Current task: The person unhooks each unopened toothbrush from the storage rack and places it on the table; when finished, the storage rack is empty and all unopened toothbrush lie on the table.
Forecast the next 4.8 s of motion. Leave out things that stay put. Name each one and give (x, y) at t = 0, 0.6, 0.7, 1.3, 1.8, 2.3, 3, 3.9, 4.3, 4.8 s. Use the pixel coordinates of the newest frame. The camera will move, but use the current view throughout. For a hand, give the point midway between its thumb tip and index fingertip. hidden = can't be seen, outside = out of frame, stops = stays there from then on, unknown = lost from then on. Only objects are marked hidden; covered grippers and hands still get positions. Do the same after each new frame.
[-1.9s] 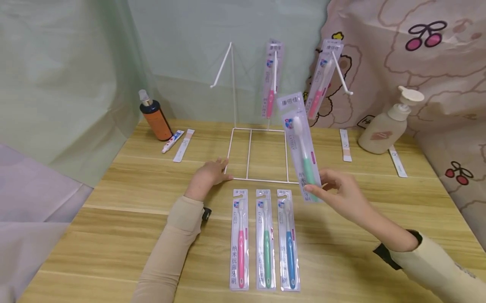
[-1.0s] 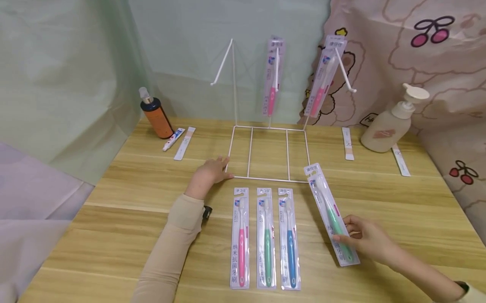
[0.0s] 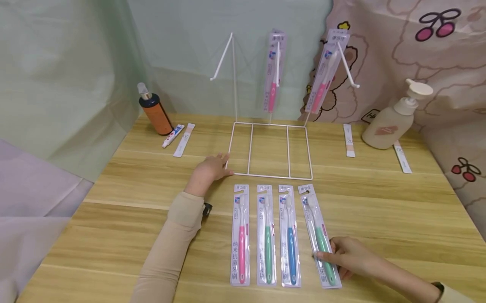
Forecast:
packaged pink toothbrush: (274, 73) (274, 73) (274, 73) (274, 73) (274, 73) (274, 73) (275, 73) (273, 91) (272, 105) (273, 121)
right hand: (314, 258) (314, 264) (315, 264) (311, 206) (299, 145) (276, 111) (265, 97) (259, 125) (258, 140) (256, 155)

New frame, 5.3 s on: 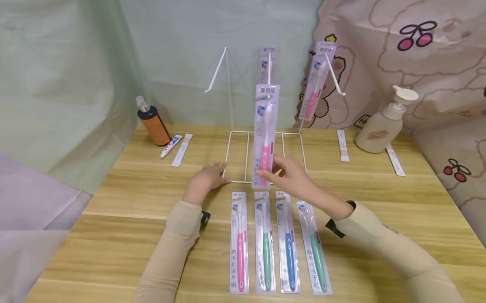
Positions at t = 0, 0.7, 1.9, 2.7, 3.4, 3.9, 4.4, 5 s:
packaged pink toothbrush: (266, 136) (269, 143) (329, 180) (342, 234) (339, 242) stops
right hand: (252, 174) (255, 184) (319, 208) (335, 247) (337, 261) (338, 264) (338, 261) (321, 201)

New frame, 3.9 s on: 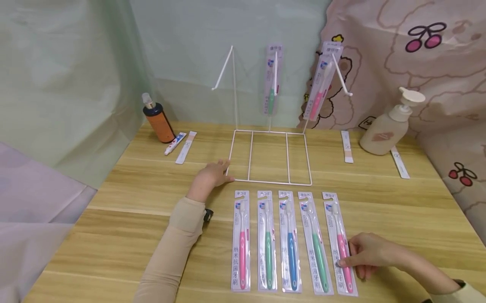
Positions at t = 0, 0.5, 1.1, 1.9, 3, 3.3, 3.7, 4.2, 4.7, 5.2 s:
packaged green toothbrush: (273, 81) (273, 81) (273, 81) (273, 81) (267, 80) (268, 84) (269, 97) (272, 109) (275, 126) (275, 139)
right hand: (341, 264) (341, 262) (325, 202) (278, 127) (263, 101) (263, 106) (257, 120) (262, 135) (260, 155) (261, 171)

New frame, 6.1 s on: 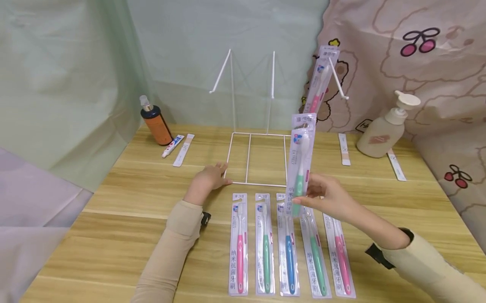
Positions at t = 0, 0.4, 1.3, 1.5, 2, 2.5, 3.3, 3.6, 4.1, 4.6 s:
packaged green toothbrush: (300, 165) (335, 184) (362, 240) (362, 244) stops
right hand: (288, 196) (322, 208) (354, 248) (354, 251) (359, 258) (362, 259) (352, 208) (336, 172) (317, 128) (310, 106)

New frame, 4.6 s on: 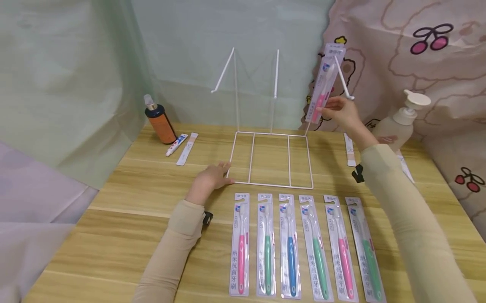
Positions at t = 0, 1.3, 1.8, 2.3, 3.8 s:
packaged pink toothbrush: (325, 85) (320, 90) (326, 97) (327, 110) (346, 134)
right hand: (315, 105) (306, 106) (310, 116) (309, 130) (328, 162)

